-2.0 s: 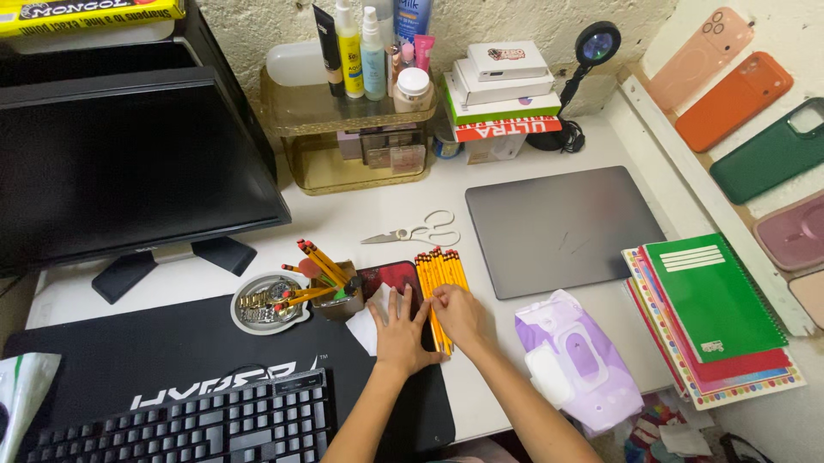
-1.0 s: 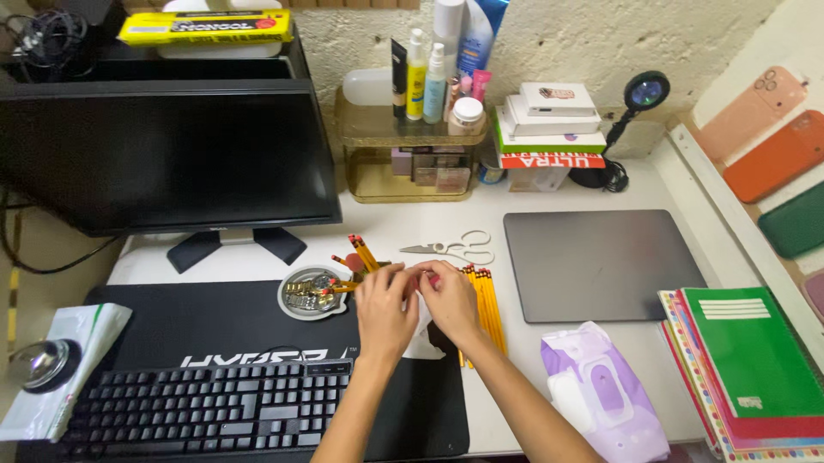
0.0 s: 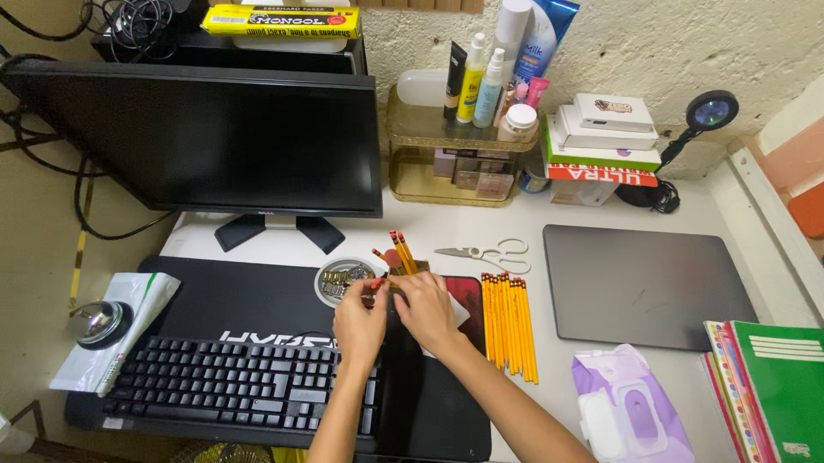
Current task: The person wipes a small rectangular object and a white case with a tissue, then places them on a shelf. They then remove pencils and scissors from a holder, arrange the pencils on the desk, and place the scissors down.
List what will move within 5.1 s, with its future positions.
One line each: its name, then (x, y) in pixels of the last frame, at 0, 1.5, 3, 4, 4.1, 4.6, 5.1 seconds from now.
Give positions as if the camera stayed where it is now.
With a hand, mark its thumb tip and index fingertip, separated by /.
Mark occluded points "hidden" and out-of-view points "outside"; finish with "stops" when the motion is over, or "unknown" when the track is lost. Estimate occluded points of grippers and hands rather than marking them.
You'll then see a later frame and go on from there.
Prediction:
yellow pencil with red eraser: (385, 280) (510, 272) (505, 313) (504, 315) (504, 315) hidden hidden
left hand: (384, 285)/(377, 284) (519, 298)/(511, 282) (502, 341)/(495, 311) (494, 347)/(485, 316) (495, 348)/(486, 317) (488, 293)/(489, 265) (396, 281)/(390, 267)
right hand: (396, 297)/(392, 277) (515, 295)/(517, 285) (514, 325)/(518, 318) (507, 327)/(514, 319) (508, 323)/(514, 315) (489, 284)/(490, 275) (413, 292)/(411, 275)

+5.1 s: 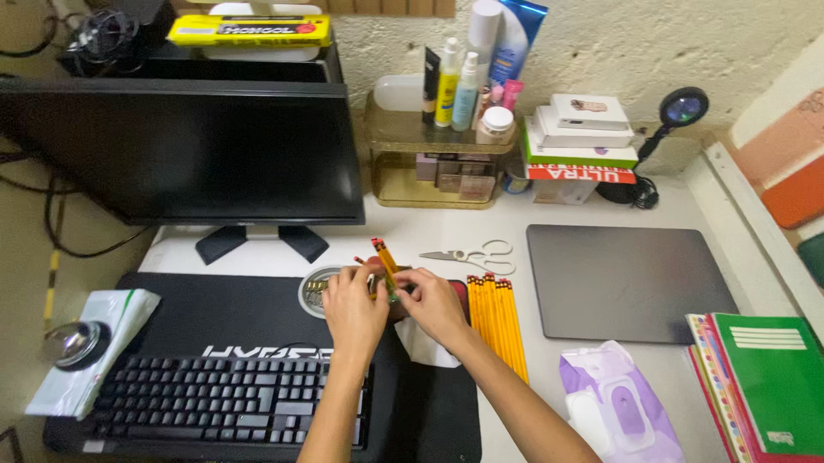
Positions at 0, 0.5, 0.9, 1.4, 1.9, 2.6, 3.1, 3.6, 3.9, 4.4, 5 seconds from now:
yellow pencil with red eraser: (374, 294) (374, 294) (385, 277) (433, 265) (504, 272) (501, 316) (501, 313) (502, 311) (501, 311) (501, 311) hidden
left hand: (381, 284)/(375, 270) (368, 295)/(365, 288) (380, 264)/(374, 259) (436, 257)/(426, 242) (497, 290)/(496, 271) (499, 363)/(489, 312) (506, 371)/(496, 314) (505, 369)/(496, 314) (505, 369)/(494, 316) (501, 366)/(497, 321) (465, 285)/(469, 267)
right hand: (399, 294)/(396, 278) (383, 310)/(376, 288) (387, 294)/(387, 277) (440, 284)/(439, 275) (505, 297)/(507, 288) (508, 328)/(513, 326) (505, 322)/(510, 319) (504, 321)/(509, 315) (509, 321)/(510, 318) (509, 317)/(509, 315) (470, 271)/(468, 265)

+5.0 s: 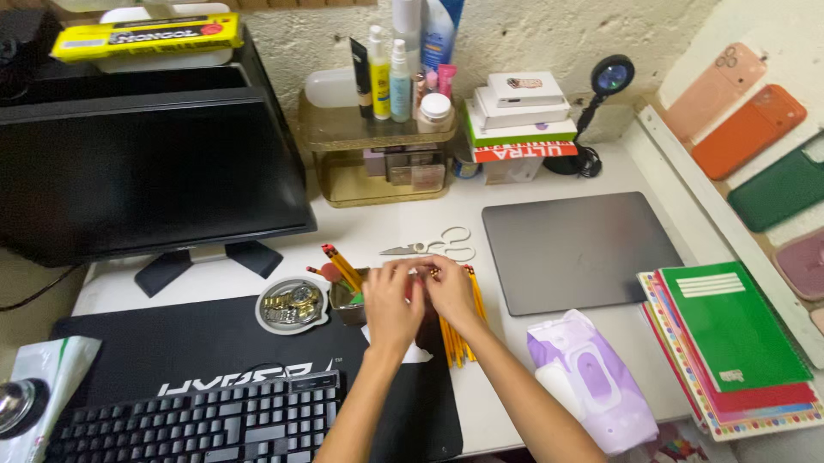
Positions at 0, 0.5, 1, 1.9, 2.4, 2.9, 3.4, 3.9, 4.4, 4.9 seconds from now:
yellow pencil with red eraser: (346, 268) (346, 268) (342, 263) (375, 240) (414, 238) (465, 265) (470, 299) (468, 302) (468, 302) hidden
left hand: (416, 283)/(417, 265) (341, 263)/(328, 243) (336, 268)/(324, 244) (374, 263)/(369, 258) (423, 272)/(420, 256) (469, 307)/(460, 280) (464, 331)/(454, 293) (464, 337)/(456, 300) (463, 327)/(456, 292) (424, 280)/(424, 259)
right hand: (422, 267)/(419, 261) (360, 263)/(360, 254) (351, 270)/(349, 262) (373, 242)/(372, 232) (427, 260)/(422, 252) (467, 287)/(469, 281) (473, 308)/(477, 305) (469, 310)/(473, 307) (469, 298)/(471, 299) (441, 273)/(441, 271)

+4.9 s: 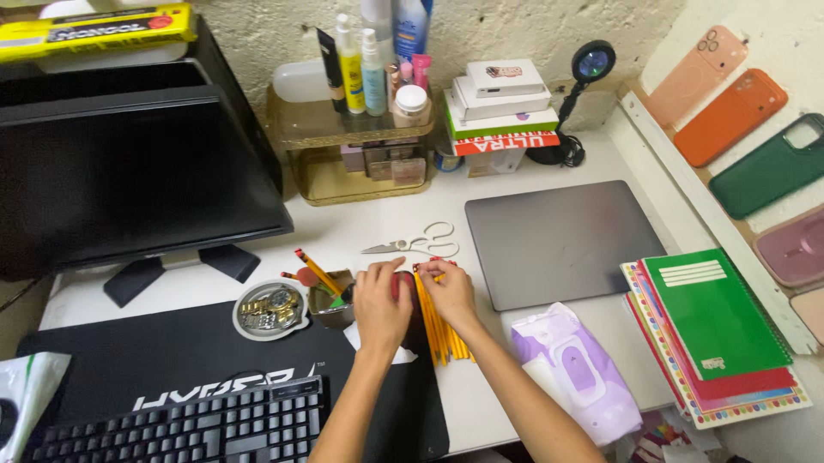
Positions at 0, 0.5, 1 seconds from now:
left hand: (403, 282)/(402, 260) (323, 282)/(302, 254) (321, 288)/(311, 262)
right hand: (423, 272)/(424, 269) (356, 263)/(350, 257) (339, 282)/(330, 274)

